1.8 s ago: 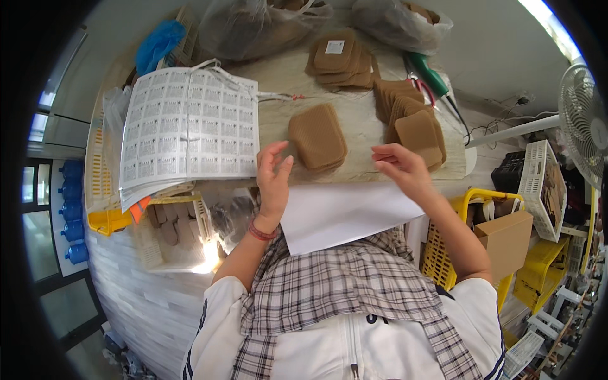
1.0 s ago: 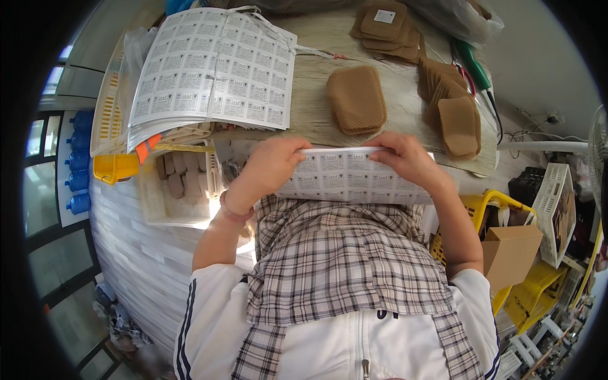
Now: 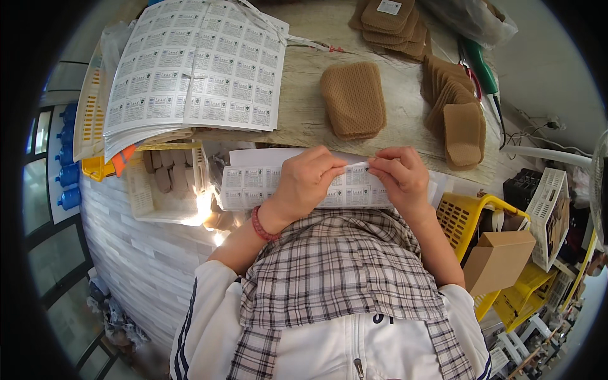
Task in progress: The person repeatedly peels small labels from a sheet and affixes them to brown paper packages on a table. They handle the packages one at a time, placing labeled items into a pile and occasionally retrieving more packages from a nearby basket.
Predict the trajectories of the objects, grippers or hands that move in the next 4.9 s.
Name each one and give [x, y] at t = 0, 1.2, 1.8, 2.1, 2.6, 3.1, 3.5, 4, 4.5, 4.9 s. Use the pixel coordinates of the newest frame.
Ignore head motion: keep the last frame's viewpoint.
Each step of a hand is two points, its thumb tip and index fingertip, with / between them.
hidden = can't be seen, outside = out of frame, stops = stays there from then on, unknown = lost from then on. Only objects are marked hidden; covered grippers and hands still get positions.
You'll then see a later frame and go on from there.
white label sheet: [328, 187] [306, 166] [306, 166] [308, 165] [308, 166] [306, 169] [307, 171] [308, 172] [309, 173] [299, 176]
brown rounded pad: [354, 98] [354, 98] [354, 98] [354, 98] [354, 98] [354, 98] [354, 98] [354, 98] [402, 92] [377, 97]
small white label: [357, 170] [362, 97] [363, 96] [364, 97] [361, 99] [358, 97] [357, 97] [357, 96] [401, 90] [399, 90]
left hand: [339, 170]/[343, 163] [349, 145]/[348, 141] [350, 147]/[349, 143] [349, 145]/[347, 142] [350, 146]/[348, 142] [347, 145]/[347, 142] [348, 147]/[347, 143] [349, 146]/[344, 147] [348, 151]/[345, 153] [330, 148]/[327, 148]
right hand: [374, 170]/[374, 161] [373, 85]/[374, 86] [371, 85]/[374, 87] [372, 85]/[373, 87] [369, 86]/[371, 88] [368, 85]/[370, 84] [370, 83]/[375, 64] [368, 91]/[381, 81] [421, 85]/[421, 86] [375, 93]/[378, 91]

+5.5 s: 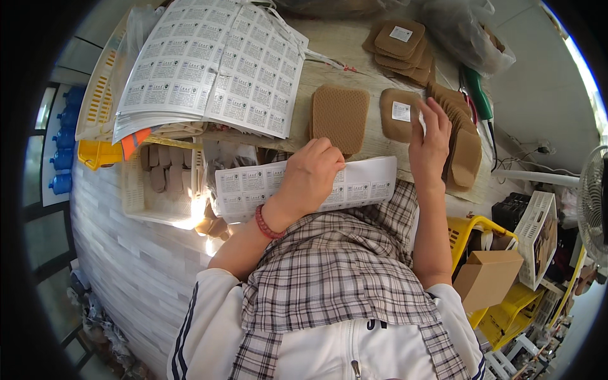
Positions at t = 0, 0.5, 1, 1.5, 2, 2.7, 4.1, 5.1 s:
white label sheet: [306, 188] [317, 196] [313, 186] [306, 177] [305, 175] [306, 177] [328, 179] [325, 184]
small white label: hidden [336, 185] [372, 192] [351, 116] [349, 118] [346, 118] [393, 109] [393, 109]
left hand: [341, 164]/[339, 164] [319, 177]/[318, 174] [317, 166]/[314, 166] [330, 158]/[327, 157] [329, 157]/[328, 157] [329, 160]/[328, 160] [336, 157]/[334, 155] [313, 163]/[311, 163]
right hand: [415, 120]/[420, 107] [354, 181]/[356, 176] [378, 175]/[381, 175] [363, 109]/[365, 109] [362, 109]/[364, 109] [358, 111]/[362, 110] [357, 154]/[360, 133] [349, 168]/[347, 160]

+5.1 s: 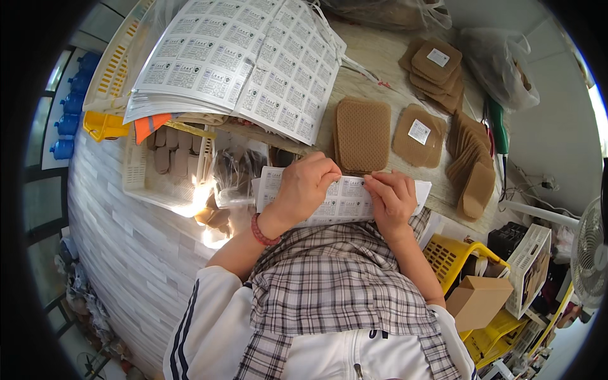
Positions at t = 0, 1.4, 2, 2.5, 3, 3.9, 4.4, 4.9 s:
white label sheet: [344, 198] [333, 191] [335, 190] [338, 191] [340, 192] [351, 198] [350, 203] [345, 205]
small white label: [352, 186] [369, 132] [367, 131] [366, 133] [426, 136] stops
left hand: [335, 175]/[333, 174] [345, 169]/[343, 168] [345, 168]/[345, 168] [344, 170]/[344, 169] [344, 169]/[342, 168] [350, 173]/[349, 172] [329, 181]/[329, 176] [324, 187]/[323, 184]
right hand: [369, 185]/[369, 177] [382, 124]/[383, 124] [380, 124]/[381, 123] [373, 133]/[381, 112] [380, 123]/[384, 115] [386, 171]/[394, 153] [358, 186]/[357, 181] [353, 193]/[357, 192]

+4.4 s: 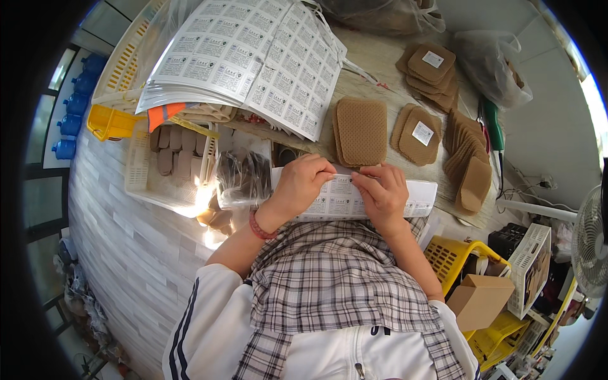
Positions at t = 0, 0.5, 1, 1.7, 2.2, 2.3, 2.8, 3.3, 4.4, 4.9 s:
brown rounded pad: [362, 130] [362, 130] [362, 130] [362, 130] [362, 130] [362, 130] [362, 130] [365, 129] [420, 136] [420, 136]
small white label: [342, 184] [341, 189] [381, 147] [366, 130] [365, 128] [364, 129] [363, 130] [368, 126] [421, 135] [421, 135]
left hand: [331, 176]/[330, 172] [326, 182]/[325, 180] [341, 171]/[335, 168] [344, 167]/[340, 166] [346, 169]/[342, 167] [345, 170]/[341, 169] [346, 169]/[341, 169] [347, 168]/[341, 166] [323, 168]/[323, 166] [317, 176]/[316, 175]
right hand: [359, 181]/[358, 176] [354, 188]/[358, 186] [394, 143]/[395, 143] [377, 121]/[379, 120] [376, 121]/[378, 120] [376, 122]/[378, 120] [378, 122]/[382, 112] [384, 120]/[387, 117] [349, 180]/[348, 175] [344, 190]/[347, 188]

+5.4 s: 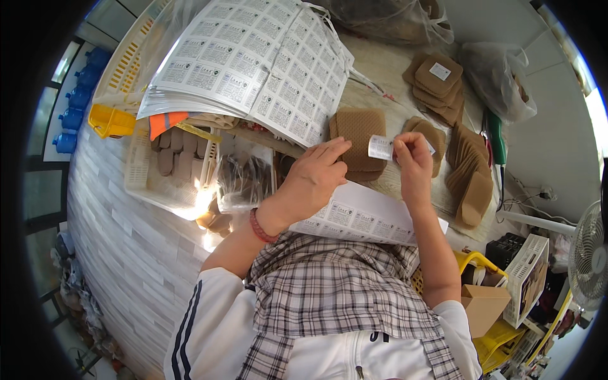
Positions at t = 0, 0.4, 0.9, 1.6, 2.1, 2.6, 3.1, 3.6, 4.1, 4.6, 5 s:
brown rounded pad: [362, 140] [362, 140] [362, 140] [362, 140] [362, 140] [374, 132] [425, 150] stops
small white label: [381, 147] [366, 136] [364, 136] [364, 137] [361, 134] [374, 127] [425, 148] stops
small white label: hidden hidden hidden hidden hidden hidden hidden [310, 198] [311, 198] [373, 152] [364, 140]
left hand: [343, 179]/[337, 175] [345, 176]/[338, 173] [345, 176]/[339, 173] [344, 179]/[340, 175] [346, 176]/[339, 175] [347, 177]/[341, 173] [325, 184]/[325, 185] [314, 185]/[324, 181] [318, 187]/[325, 182] [322, 185]/[328, 181] [336, 176]/[340, 172]
right hand: [396, 142]/[397, 144] [376, 127]/[378, 128] [376, 128]/[378, 129] [375, 129]/[379, 128] [380, 126]/[383, 116] [400, 122]/[400, 122] [374, 181]/[381, 165] [324, 202]/[323, 195] [324, 202]/[324, 197] [386, 148]/[387, 148] [374, 130]/[377, 128]

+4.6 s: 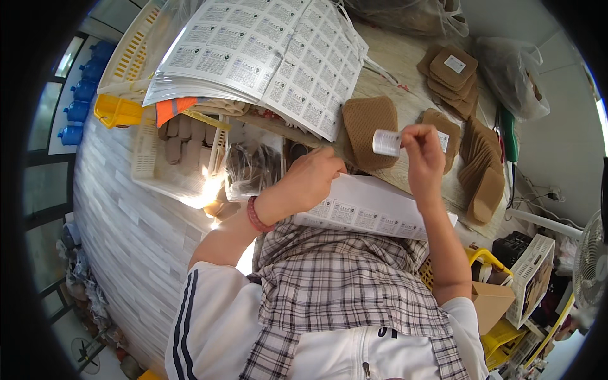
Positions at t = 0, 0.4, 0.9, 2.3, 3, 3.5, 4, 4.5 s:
white label sheet: [371, 206] [372, 203] [371, 201] [373, 207] [363, 205] [344, 204] [339, 222] [318, 232]
brown rounded pad: [371, 131] [371, 131] [371, 131] [370, 130] [433, 144] stops
small white label: [387, 142] [377, 129] [375, 128] [374, 126] [435, 141] stops
left hand: [335, 174]/[340, 171] [349, 166]/[353, 161] [350, 165]/[353, 161] [346, 165]/[344, 166] [318, 170]/[315, 171] [322, 203]/[326, 186] [341, 223]/[333, 220] [275, 224]/[263, 223]
right hand: [400, 138]/[402, 139] [388, 120]/[390, 118] [387, 119]/[389, 117] [391, 117]/[395, 114] [392, 222]/[412, 186] [367, 230]/[382, 212] [359, 226]/[368, 221] [360, 232]/[371, 229]

